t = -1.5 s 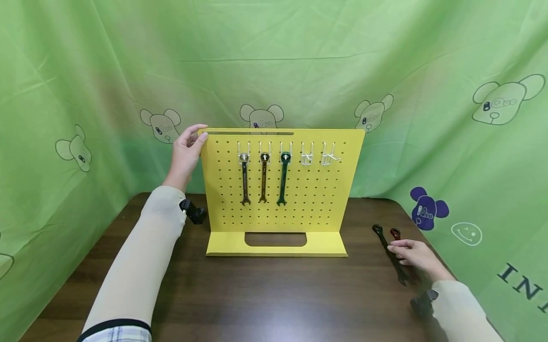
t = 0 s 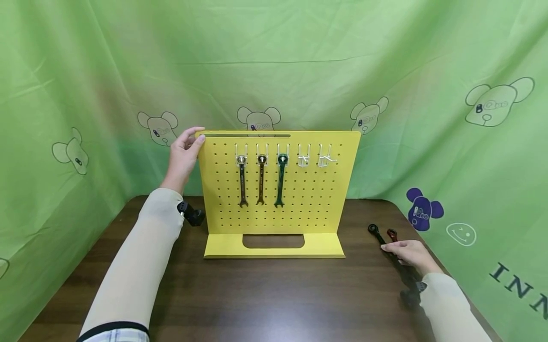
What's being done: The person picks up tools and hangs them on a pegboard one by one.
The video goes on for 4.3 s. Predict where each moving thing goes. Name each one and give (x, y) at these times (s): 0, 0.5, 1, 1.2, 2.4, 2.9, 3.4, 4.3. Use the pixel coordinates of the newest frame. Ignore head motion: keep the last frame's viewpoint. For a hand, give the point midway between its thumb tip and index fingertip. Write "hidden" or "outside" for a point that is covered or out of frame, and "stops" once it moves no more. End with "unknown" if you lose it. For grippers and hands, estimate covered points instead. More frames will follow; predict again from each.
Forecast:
black combination wrench: (387, 253) (389, 252) (387, 248) (385, 245) (328, 209) (319, 196) (315, 195) (303, 189)
right hand: (398, 250) (397, 250) (395, 244) (392, 240) (340, 207) (331, 193) (327, 190) (318, 187)

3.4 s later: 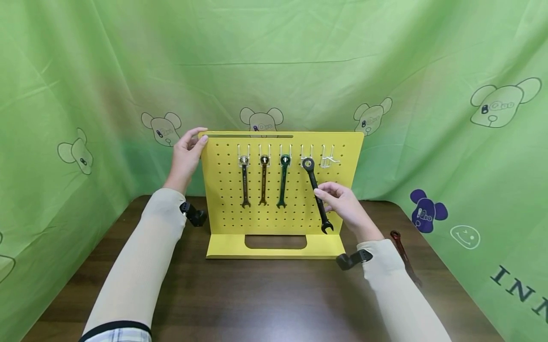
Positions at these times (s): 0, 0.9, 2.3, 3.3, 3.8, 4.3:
black combination wrench: (318, 196) (306, 190) stops
right hand: (330, 191) (320, 188) (352, 213) (411, 243) (418, 249) (416, 254)

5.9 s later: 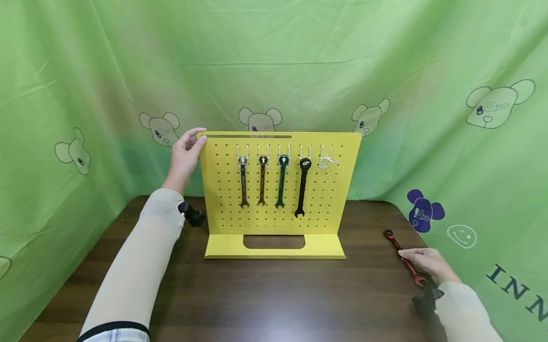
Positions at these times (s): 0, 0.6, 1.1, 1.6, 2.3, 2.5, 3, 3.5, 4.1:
red combination wrench: (403, 256) (401, 255) (390, 234) (376, 209) (355, 193) (352, 194) (342, 194) (329, 189) (326, 185)
right hand: (414, 255) (412, 250) (399, 233) (388, 209) (367, 193) (363, 193) (352, 193) (342, 190) (339, 187)

